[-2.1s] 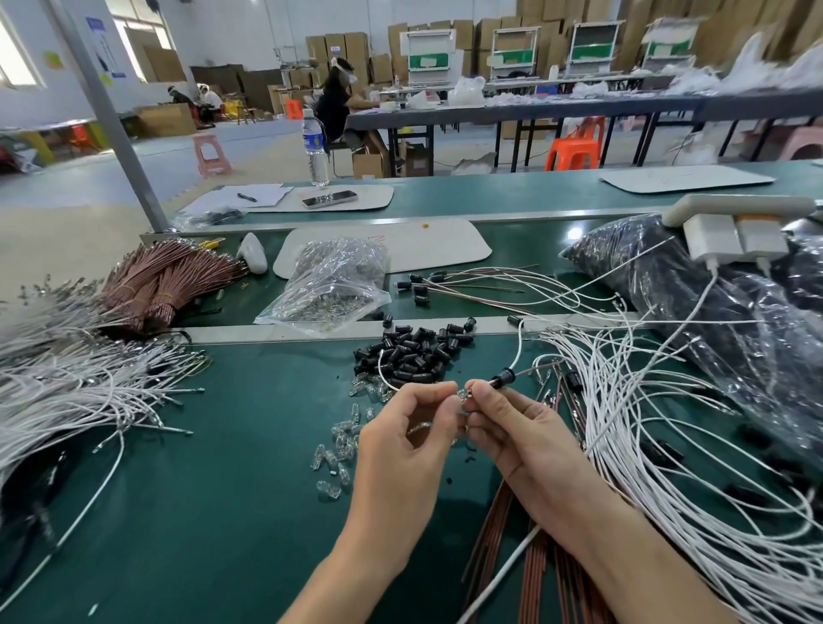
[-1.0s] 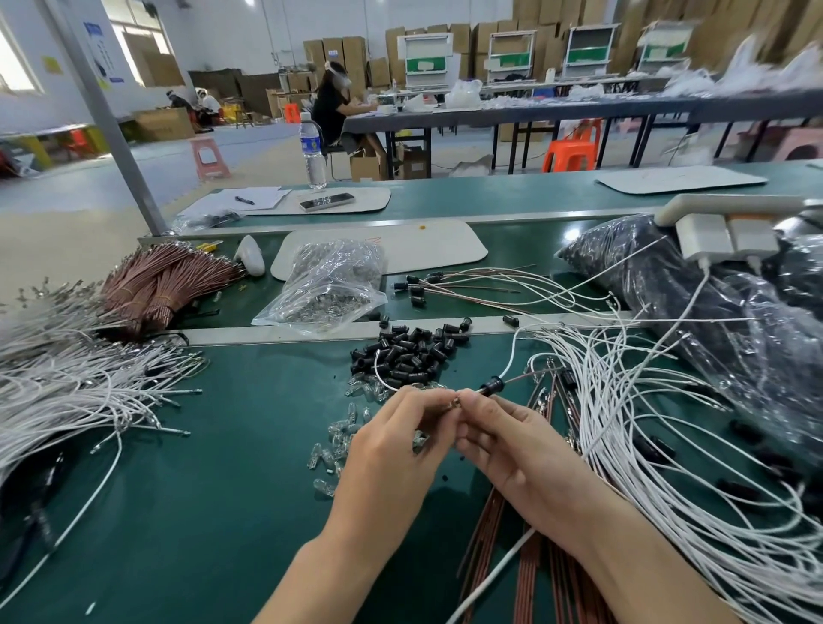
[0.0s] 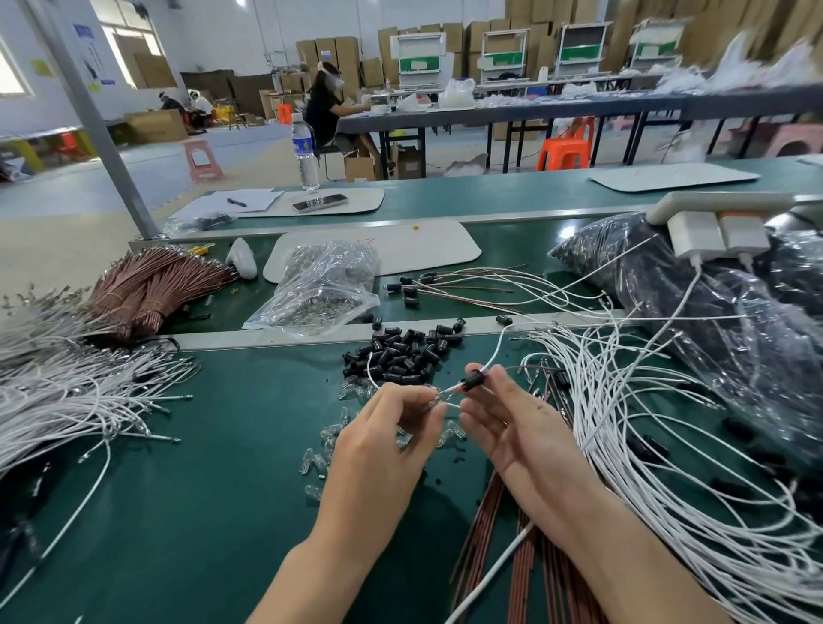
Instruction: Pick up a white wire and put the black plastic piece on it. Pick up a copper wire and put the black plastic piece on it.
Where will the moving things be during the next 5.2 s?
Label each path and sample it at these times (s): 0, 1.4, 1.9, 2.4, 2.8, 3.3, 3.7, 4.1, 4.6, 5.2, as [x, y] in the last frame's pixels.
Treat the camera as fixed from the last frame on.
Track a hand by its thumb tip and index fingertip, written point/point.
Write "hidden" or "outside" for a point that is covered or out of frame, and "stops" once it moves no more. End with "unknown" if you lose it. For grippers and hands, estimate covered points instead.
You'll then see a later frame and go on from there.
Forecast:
white and copper wire pair with black socket: [478, 376] [480, 402] [441, 392] [347, 363] [392, 200] [478, 292] stops
white wire: [373, 381] [373, 381] [373, 381] [373, 381] [373, 381] [373, 381] [373, 381] [539, 423] [470, 298] [286, 428]
left hand: [443, 410]/[438, 400] [423, 399]/[432, 414] [360, 388]/[374, 387] [145, 398]/[160, 385] [215, 183]/[231, 193] [428, 298]/[423, 304] [529, 422]/[494, 410] [477, 395]/[489, 389] [370, 238]/[370, 236] [360, 411]/[370, 393]
right hand: [489, 370]/[459, 374] [455, 402]/[434, 402] [481, 385]/[462, 382] [438, 351]/[448, 331] [530, 125]/[520, 121] [563, 280]/[549, 278] [569, 331]/[548, 322] [583, 352]/[560, 341] [509, 347]/[488, 342] [439, 409]/[444, 407]

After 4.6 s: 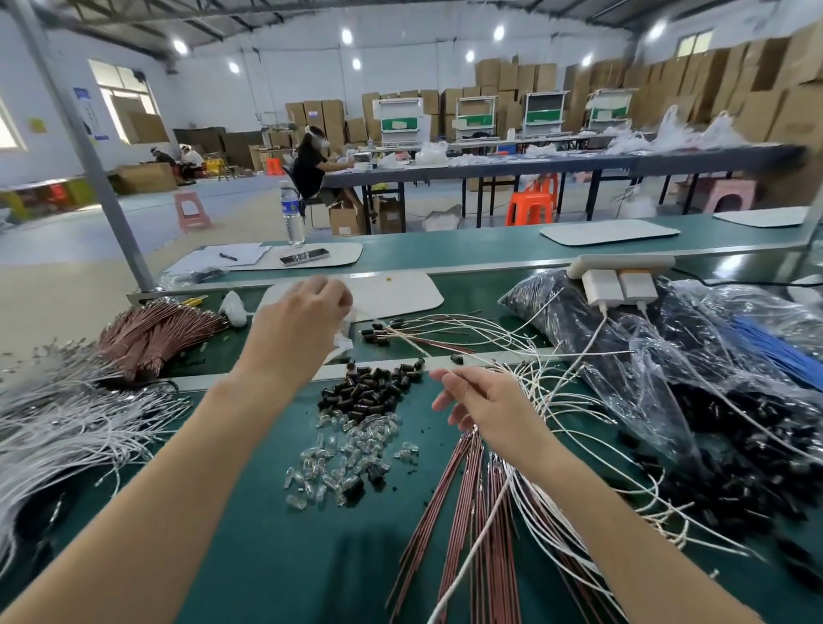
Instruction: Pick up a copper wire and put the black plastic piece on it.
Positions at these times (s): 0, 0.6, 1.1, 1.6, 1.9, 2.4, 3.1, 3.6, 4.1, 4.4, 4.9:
white wire: [411, 344] [272, 442] [267, 437] [290, 434] [305, 428] [307, 431] [300, 424] [311, 437] [301, 427] [295, 430] [298, 435]
black plastic socket: hidden hidden [378, 472] [400, 408] [380, 431] [375, 435] [357, 428] [372, 438] [416, 409] [404, 415] [401, 412]
left hand: [340, 301]/[341, 299] [333, 431]/[342, 419] [340, 433]/[337, 436] [344, 424]/[354, 430] [368, 431]/[378, 428] [361, 430]/[373, 431] [353, 420]/[359, 426] [369, 438]/[380, 431] [359, 429]/[364, 439] [348, 424]/[352, 429] [354, 425]/[360, 437]
right hand: [443, 379]/[429, 376] [394, 429]/[400, 429] [370, 472]/[366, 461] [400, 419]/[391, 399] [380, 443]/[371, 414] [385, 435]/[383, 430] [400, 427]/[408, 439] [369, 448]/[362, 421] [421, 410]/[418, 397] [411, 414]/[415, 407] [402, 423]/[399, 403]

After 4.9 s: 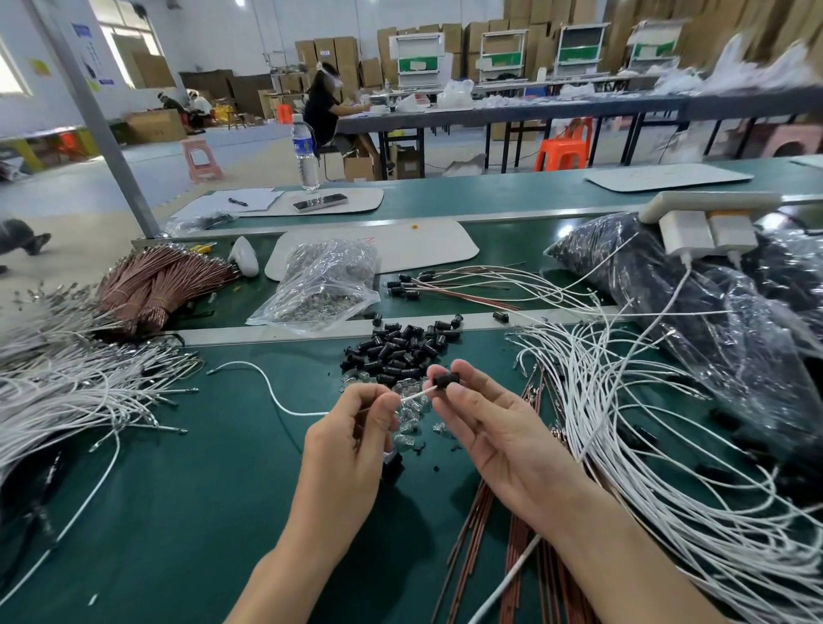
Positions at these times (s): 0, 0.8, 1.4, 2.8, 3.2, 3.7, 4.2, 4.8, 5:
white wire: [321, 413] [326, 415] [332, 424] [336, 403] [344, 416] [367, 406] [540, 354] [534, 352] [530, 354]
black plastic socket: [446, 380] [442, 390] [428, 405] [380, 390] [408, 402] [398, 396] [571, 350] [561, 349] [556, 350]
copper wire: hidden hidden hidden hidden hidden hidden [487, 474] [475, 463] [441, 454]
left hand: [389, 394]/[397, 408] [396, 402]/[400, 409] [408, 412]/[416, 418] [376, 404]/[388, 389] [409, 417]/[406, 387] [405, 417]/[409, 387] [496, 448]/[478, 439] [475, 448]/[466, 460] [445, 434]/[434, 443]
right hand: [449, 393]/[442, 367] [438, 402]/[437, 376] [426, 411]/[419, 384] [483, 365]/[465, 382] [428, 394]/[407, 378] [483, 370]/[453, 353] [579, 350]/[574, 333] [572, 349]/[564, 333] [569, 350]/[561, 336]

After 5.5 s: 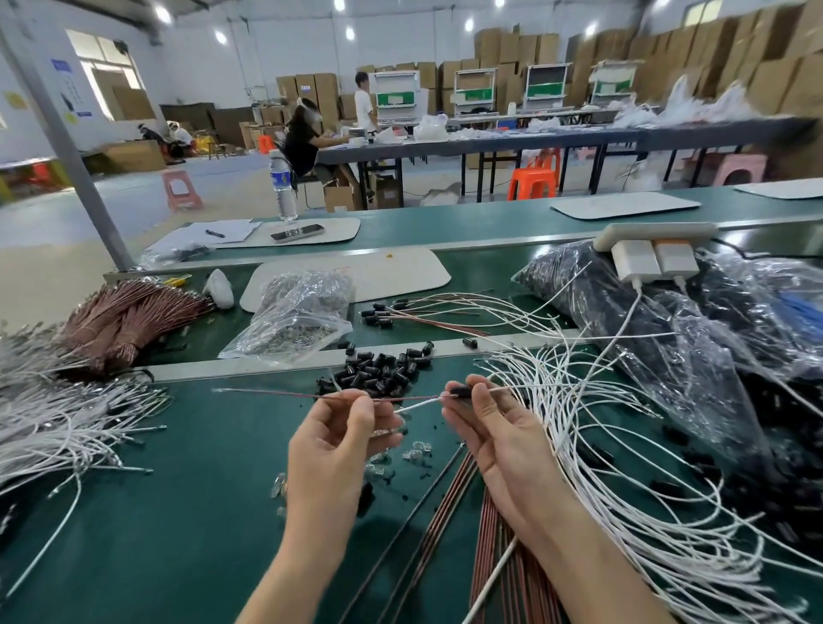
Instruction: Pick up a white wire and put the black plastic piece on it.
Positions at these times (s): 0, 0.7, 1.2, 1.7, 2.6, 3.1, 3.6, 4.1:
white wire: [438, 399] [424, 403] [413, 416] [402, 396] [421, 399] [491, 384] [496, 382] [501, 376]
black plastic socket: [462, 392] [445, 396] [417, 413] [376, 399] [394, 407] [451, 393] [467, 397] [472, 391]
copper wire: [337, 395] [345, 406] [375, 412] [414, 385] [437, 392] [481, 380] [496, 379] [501, 374]
left hand: [362, 398]/[374, 401] [362, 404]/[371, 404] [402, 415]/[405, 408] [363, 401]/[371, 393] [381, 416]/[389, 405] [405, 428]/[406, 418] [409, 427]/[419, 424] [394, 421]/[405, 419]
right hand: [479, 390]/[461, 380] [460, 396]/[447, 384] [427, 407]/[413, 399] [495, 373]/[482, 379] [469, 383]/[447, 375] [460, 390]/[440, 382] [435, 412]/[435, 388] [439, 411]/[439, 380]

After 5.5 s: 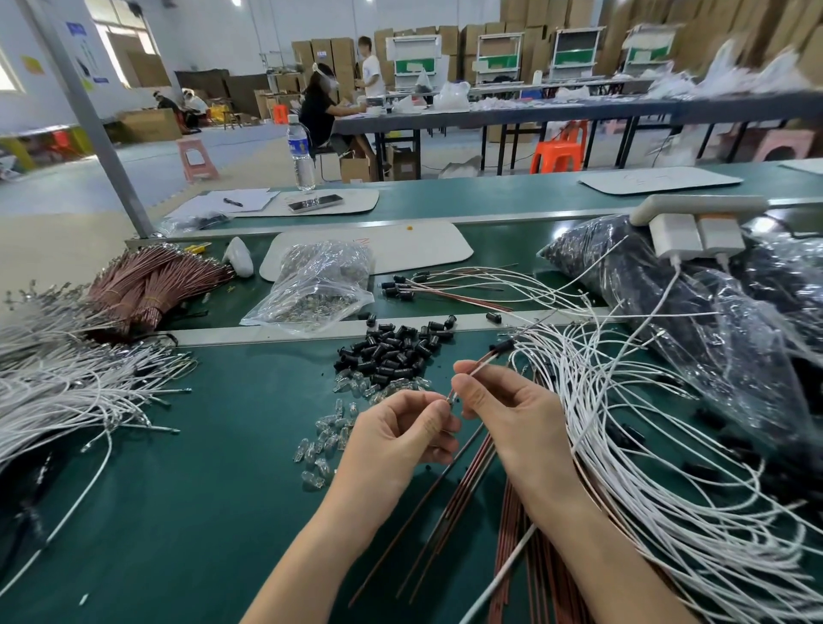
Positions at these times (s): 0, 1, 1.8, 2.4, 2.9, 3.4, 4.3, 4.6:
white wire: [531, 333] [534, 347] [507, 354] [510, 350] [513, 350] [512, 352] [507, 353] [522, 350]
black plastic socket: [503, 347] [507, 357] [485, 373] [485, 368] [485, 365] [481, 370] [463, 381] [484, 369]
copper wire: [531, 325] [535, 338] [514, 325] [505, 322] [517, 323] [512, 320] [494, 331] [521, 334]
left hand: [443, 409]/[450, 409] [445, 413]/[452, 414] [444, 434]/[447, 443] [440, 434]/[445, 444] [437, 422]/[442, 430] [437, 435]/[437, 445] [433, 419]/[435, 426] [421, 402]/[435, 404]
right hand: [458, 380]/[455, 368] [454, 385]/[455, 387] [488, 363]/[458, 353] [479, 368]/[458, 355] [460, 383]/[465, 347] [470, 375]/[457, 355] [433, 406]/[436, 368] [457, 391]/[460, 358]

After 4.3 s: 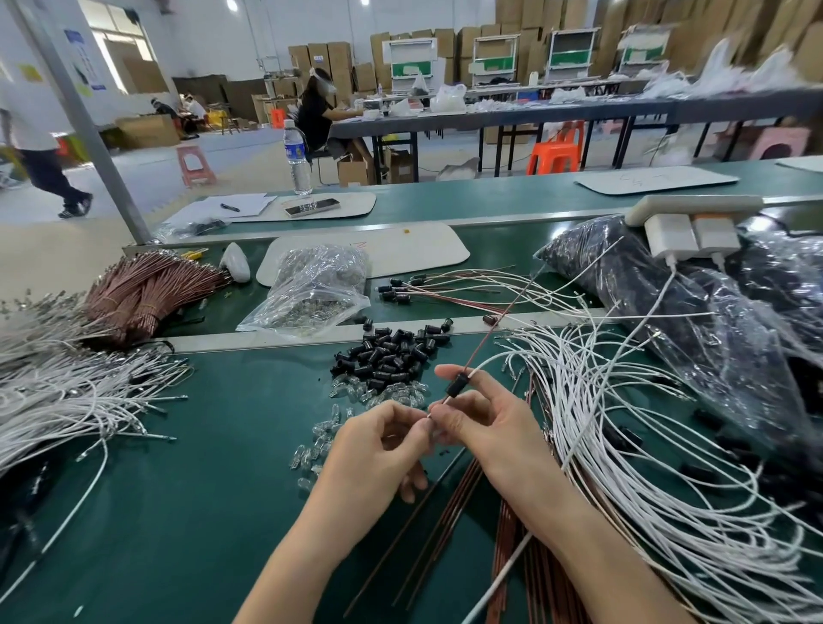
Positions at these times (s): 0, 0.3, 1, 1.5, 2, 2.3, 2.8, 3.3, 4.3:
white wire: [502, 356] [516, 354] [511, 353] [510, 352] [524, 341] [526, 339] [528, 340] [516, 347] [513, 352]
black plastic socket: [458, 385] [479, 373] [468, 378] [468, 376] [490, 364] [490, 362] [494, 362] [483, 372] [478, 374]
copper wire: [489, 335] [515, 337] [511, 335] [509, 338] [522, 335] [525, 333] [527, 332] [516, 340] [515, 344]
small clear bulb: hidden hidden hidden hidden hidden hidden [420, 390] [447, 402] [441, 400]
left hand: [429, 424]/[431, 431] [416, 407]/[430, 409] [433, 414]/[439, 417] [432, 411]/[439, 412] [335, 406]/[334, 410] [348, 405]/[346, 413] [421, 395]/[428, 395] [443, 412]/[445, 397] [443, 410]/[442, 397]
right hand: [429, 410]/[431, 373] [452, 395]/[455, 362] [438, 396]/[447, 366] [437, 397]/[428, 394] [461, 382]/[446, 381] [462, 380]/[448, 381] [467, 380]/[451, 379] [459, 387]/[442, 394] [452, 388]/[435, 394]

